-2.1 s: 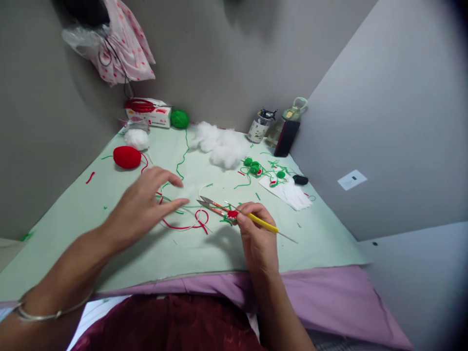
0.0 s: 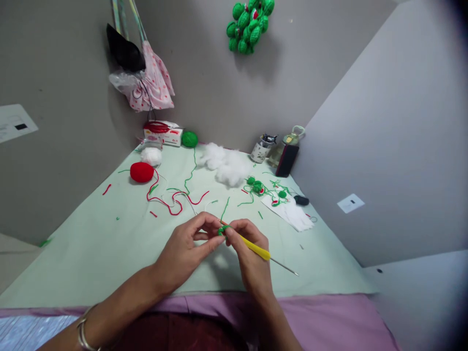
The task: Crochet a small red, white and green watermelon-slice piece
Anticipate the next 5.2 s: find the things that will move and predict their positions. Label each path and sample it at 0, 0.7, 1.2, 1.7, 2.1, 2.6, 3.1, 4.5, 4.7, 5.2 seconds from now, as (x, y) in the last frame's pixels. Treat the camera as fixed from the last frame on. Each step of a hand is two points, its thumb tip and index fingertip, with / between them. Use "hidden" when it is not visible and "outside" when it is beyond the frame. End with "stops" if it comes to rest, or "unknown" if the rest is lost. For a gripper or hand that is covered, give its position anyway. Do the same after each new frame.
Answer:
yellow-handled crochet hook: (257, 250) (252, 253) (253, 251) (254, 255) (263, 260) (263, 266) (267, 273) (264, 300) (260, 312) (267, 305)
crocheted watermelon slice with green yarn tail: (222, 230) (217, 233) (218, 236) (221, 244) (229, 252) (229, 242) (227, 245) (219, 238) stops
left hand: (223, 234)/(221, 232) (215, 230)/(217, 231) (218, 231)/(209, 231) (213, 215)/(202, 222) (178, 173)/(201, 198) (232, 245)/(238, 230) (231, 241)/(229, 209) (219, 237)/(218, 213) (220, 236)/(218, 212) (211, 240)/(219, 217)
right hand: (226, 227)/(227, 233) (220, 232)/(221, 233) (225, 236)/(218, 233) (225, 242)/(226, 247) (233, 250)/(236, 255) (235, 247)/(234, 251) (237, 250)/(230, 245) (234, 267)/(229, 253) (230, 273)/(225, 258) (236, 271)/(226, 260)

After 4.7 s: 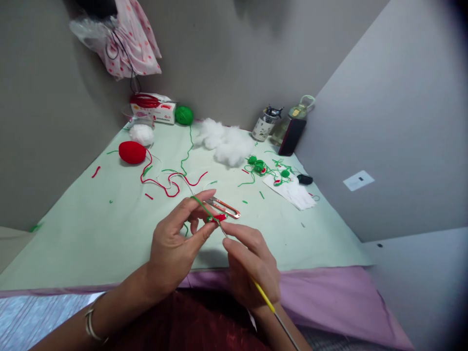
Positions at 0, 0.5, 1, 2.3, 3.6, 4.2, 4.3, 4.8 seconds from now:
yellow-handled crochet hook: (263, 295) (271, 288) (265, 292) (235, 286) (277, 252) (269, 234) (269, 235) (255, 264)
crocheted watermelon slice with green yarn tail: (218, 218) (217, 217) (218, 217) (216, 214) (213, 223) (220, 230) stops
left hand: (218, 217)/(215, 192) (209, 221)/(217, 197) (212, 219)/(223, 195) (217, 214)/(211, 186) (216, 226)/(224, 199) (224, 232)/(232, 210) (224, 231)/(231, 209) (227, 222)/(228, 203)
right hand: (230, 255)/(223, 242) (236, 253)/(225, 243) (231, 249)/(220, 237) (222, 243)/(207, 235) (243, 237)/(232, 234) (245, 226)/(237, 225) (243, 227)/(236, 225) (234, 230)/(224, 226)

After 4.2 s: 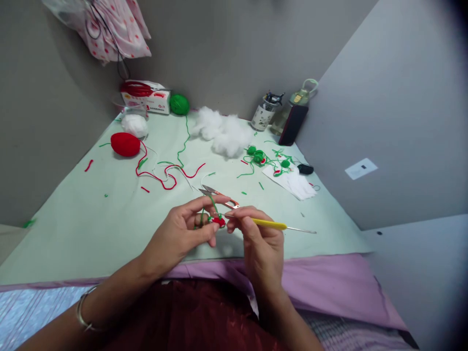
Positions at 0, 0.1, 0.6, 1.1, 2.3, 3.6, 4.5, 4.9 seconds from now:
yellow-handled crochet hook: (268, 224) (268, 225) (253, 255) (272, 220) (264, 228) (270, 224) (237, 254) (270, 224)
left hand: (221, 224)/(230, 201) (221, 222)/(229, 200) (224, 214)/(226, 194) (221, 214)/(224, 192) (225, 211)/(222, 187) (228, 215)/(225, 189) (227, 210)/(230, 195) (228, 216)/(224, 188)
right hand: (243, 217)/(235, 216) (241, 217)/(233, 216) (232, 221)/(221, 218) (243, 217)/(232, 217) (237, 216)/(227, 212) (240, 215)/(231, 214) (226, 222)/(218, 213) (242, 215)/(233, 212)

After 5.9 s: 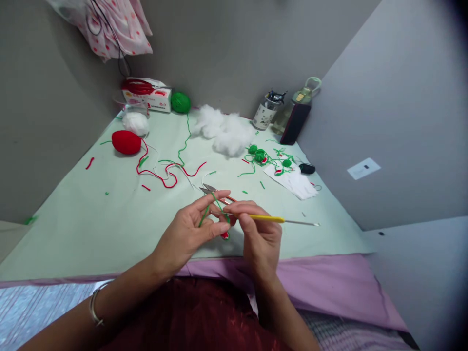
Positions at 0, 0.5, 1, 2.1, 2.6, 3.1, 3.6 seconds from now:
yellow-handled crochet hook: (266, 218) (270, 235) (287, 219) (249, 161) (257, 154) (230, 171) (264, 157)
crocheted watermelon slice with green yarn tail: (225, 233) (217, 229) (217, 232) (200, 185) (211, 174) (214, 180) (256, 182)
left hand: (231, 220)/(228, 191) (226, 212)/(229, 195) (233, 217)/(233, 200) (217, 175)/(214, 179) (217, 171)/(213, 167) (219, 168)/(214, 175) (216, 164)/(216, 179)
right hand: (245, 212)/(236, 212) (241, 220)/(233, 213) (259, 195)/(253, 188) (232, 160)/(227, 174) (236, 152)/(235, 165) (211, 178)/(217, 176) (250, 160)/(248, 163)

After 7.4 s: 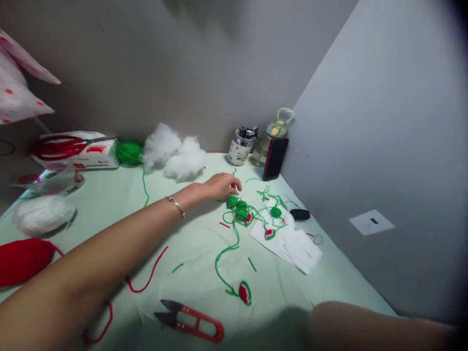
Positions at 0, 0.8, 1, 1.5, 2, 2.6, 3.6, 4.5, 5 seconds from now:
yellow-handled crochet hook: hidden hidden (305, 201) outside outside outside outside (195, 338) (194, 348)
small metal key ring: hidden hidden (207, 211) outside outside outside outside outside outside
left hand: (239, 193)/(240, 187) (238, 180)/(236, 176) (210, 214)/(206, 201) outside outside/(143, 337) outside/(144, 332) outside/(138, 350) outside/(138, 329) outside/(143, 330)

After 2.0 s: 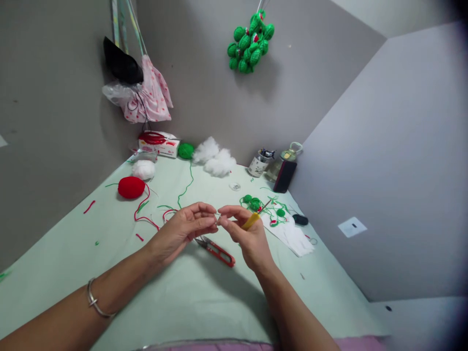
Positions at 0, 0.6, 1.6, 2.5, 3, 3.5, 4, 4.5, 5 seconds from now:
yellow-handled crochet hook: (250, 222) (242, 224) (238, 223) (238, 220) (238, 221) (240, 219) (242, 214) (229, 223) (234, 222)
left hand: (217, 218)/(215, 213) (215, 219)/(214, 214) (218, 223)/(213, 217) (214, 221)/(210, 214) (217, 222)/(212, 214) (216, 222)/(211, 221) (216, 220)/(211, 223) (216, 221)/(215, 224) (220, 226)/(219, 231)
right hand: (220, 219)/(219, 214) (211, 225)/(210, 216) (213, 225)/(206, 224) (221, 217)/(205, 220) (220, 217)/(209, 221) (215, 220)/(215, 224) (222, 217)/(224, 223) (209, 230)/(207, 219) (212, 228)/(210, 224)

